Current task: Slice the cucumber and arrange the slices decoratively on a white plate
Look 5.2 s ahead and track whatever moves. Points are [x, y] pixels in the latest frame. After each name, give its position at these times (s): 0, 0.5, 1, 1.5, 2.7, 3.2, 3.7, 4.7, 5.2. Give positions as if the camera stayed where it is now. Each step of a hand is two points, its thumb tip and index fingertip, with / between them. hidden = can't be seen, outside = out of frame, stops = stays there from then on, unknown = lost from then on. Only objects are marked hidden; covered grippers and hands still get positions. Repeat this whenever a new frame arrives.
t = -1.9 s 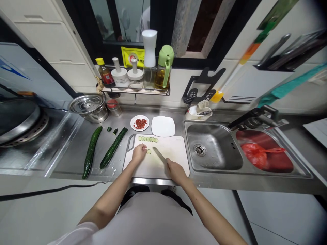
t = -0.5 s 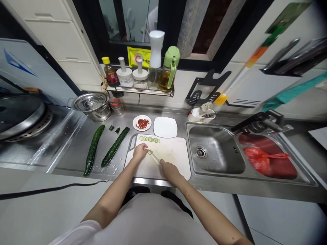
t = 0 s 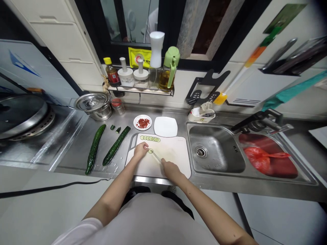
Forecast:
kitchen knife: [159, 160] [163, 164] [174, 154] [174, 152] [174, 151] [173, 151] [174, 152] [168, 154] [161, 158]
cucumber slice: [150, 151] [150, 151] [151, 151] [151, 150] [141, 142] stops
cucumber slice: [158, 140] [158, 140] [158, 140] [158, 140] [158, 140] [158, 140] [159, 139] [151, 150] [151, 150]
left hand: [148, 149]/[147, 147] [147, 149]/[148, 147] [151, 150]/[150, 148] [149, 150]/[150, 149] [140, 141]/[140, 142] [156, 139]/[155, 138] [158, 140]/[159, 139] [148, 149]/[148, 148] [148, 148]/[148, 147]
right hand: [167, 167]/[163, 163] [172, 174]/[167, 169] [178, 162]/[177, 161] [178, 160]/[177, 159] [177, 158]/[176, 157] [177, 159]/[176, 157] [177, 159]/[176, 157] [173, 161]/[172, 160] [168, 165]/[166, 164]

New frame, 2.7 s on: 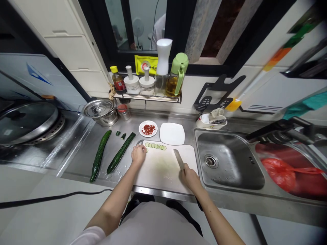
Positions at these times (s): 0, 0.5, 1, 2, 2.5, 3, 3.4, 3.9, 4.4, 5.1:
kitchen knife: [180, 162] [180, 162] [180, 162] [175, 166] [166, 169] [166, 169] [165, 169] [165, 168] [164, 168] [169, 173]
cucumber slice: [165, 148] [165, 148] [165, 148] [156, 159] stops
left hand: [144, 149]/[145, 150] [161, 148]/[161, 146] [163, 148]/[165, 148] [153, 158]/[153, 157] stops
right hand: [184, 170]/[183, 168] [184, 171]/[183, 169] [184, 172]/[183, 169] [180, 174]/[179, 172] [174, 178]/[171, 176] [173, 177]/[171, 176] [173, 177]/[170, 174] [172, 176]/[169, 172] [174, 177]/[169, 172] [179, 184]/[175, 180]

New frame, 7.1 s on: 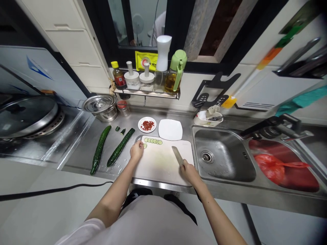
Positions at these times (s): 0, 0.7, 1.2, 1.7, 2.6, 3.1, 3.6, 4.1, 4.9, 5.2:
kitchen knife: [179, 158] [178, 157] [179, 157] [179, 157] [176, 158] [167, 162] [167, 162] [165, 161] stops
cucumber slice: [160, 142] [160, 142] [160, 142] [161, 142] [157, 152] stops
left hand: [141, 146]/[143, 144] [142, 147]/[143, 146] [155, 143]/[156, 141] [160, 142]/[161, 141] [154, 150]/[156, 149] stops
right hand: [183, 165]/[182, 164] [183, 165]/[182, 164] [184, 165]/[182, 163] [183, 166]/[182, 164] [182, 167]/[179, 165] [173, 170]/[171, 168] [173, 170]/[170, 168] [173, 169]/[169, 166] stops

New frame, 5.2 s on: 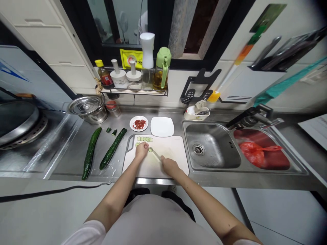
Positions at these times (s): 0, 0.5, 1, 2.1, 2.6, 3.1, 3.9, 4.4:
kitchen knife: [158, 157] [160, 158] [161, 160] [174, 150] stops
cucumber slice: [151, 150] [151, 150] [151, 150] [149, 149] [138, 147] stops
left hand: [147, 148]/[148, 146] [147, 148]/[148, 146] [147, 148]/[148, 147] [146, 149]/[149, 149] [135, 147]/[136, 145] [135, 146]/[137, 146] [146, 141]/[147, 139] [149, 139]/[151, 138]
right hand: [166, 163]/[162, 161] [168, 166]/[164, 163] [170, 168]/[166, 165] [177, 157]/[177, 156] stops

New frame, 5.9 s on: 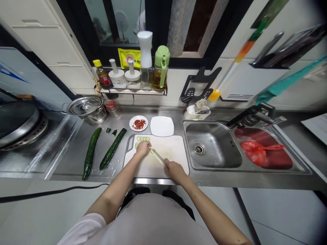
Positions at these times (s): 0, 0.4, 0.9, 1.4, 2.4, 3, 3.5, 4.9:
kitchen knife: [161, 158] [161, 157] [160, 157] [161, 158] [162, 159] [174, 155] [175, 152] [175, 151]
cucumber slice: [152, 151] [152, 151] [152, 151] [152, 151] [152, 151] [153, 151] [153, 151] [136, 148]
left hand: [150, 149]/[151, 146] [150, 148]/[150, 147] [150, 149]/[150, 147] [150, 149]/[150, 147] [150, 149]/[150, 147] [151, 151]/[151, 149] [149, 150]/[152, 148] [134, 149]/[136, 147]
right hand: [169, 166]/[166, 164] [168, 165]/[165, 163] [169, 164]/[165, 161] [170, 165]/[166, 162] [173, 167]/[168, 164] [179, 162]/[178, 160] [179, 159]/[180, 158] [179, 158]/[178, 157]

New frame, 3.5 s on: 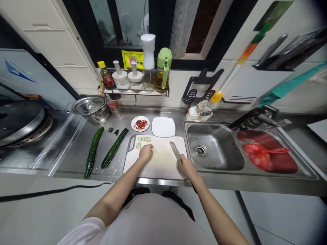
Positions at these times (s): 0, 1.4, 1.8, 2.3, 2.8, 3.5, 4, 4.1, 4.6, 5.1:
kitchen knife: [176, 152] [176, 152] [176, 152] [175, 152] [175, 152] [174, 153] [163, 159] stops
cucumber slice: [154, 151] [138, 148] [138, 147] hidden hidden [138, 149] stops
cucumber slice: [149, 140] [149, 140] [149, 140] [149, 139] [150, 140] [154, 151] stops
left hand: [150, 151]/[153, 148] [135, 149]/[137, 147] [136, 148]/[137, 147] [148, 139]/[149, 137] [149, 140]/[150, 140] [151, 149]/[153, 148] stops
right hand: [180, 160]/[181, 159] [180, 159]/[179, 158] [180, 159]/[179, 158] [180, 160]/[179, 159] [180, 160]/[179, 158] [179, 161]/[177, 160] [170, 167]/[168, 165] stops

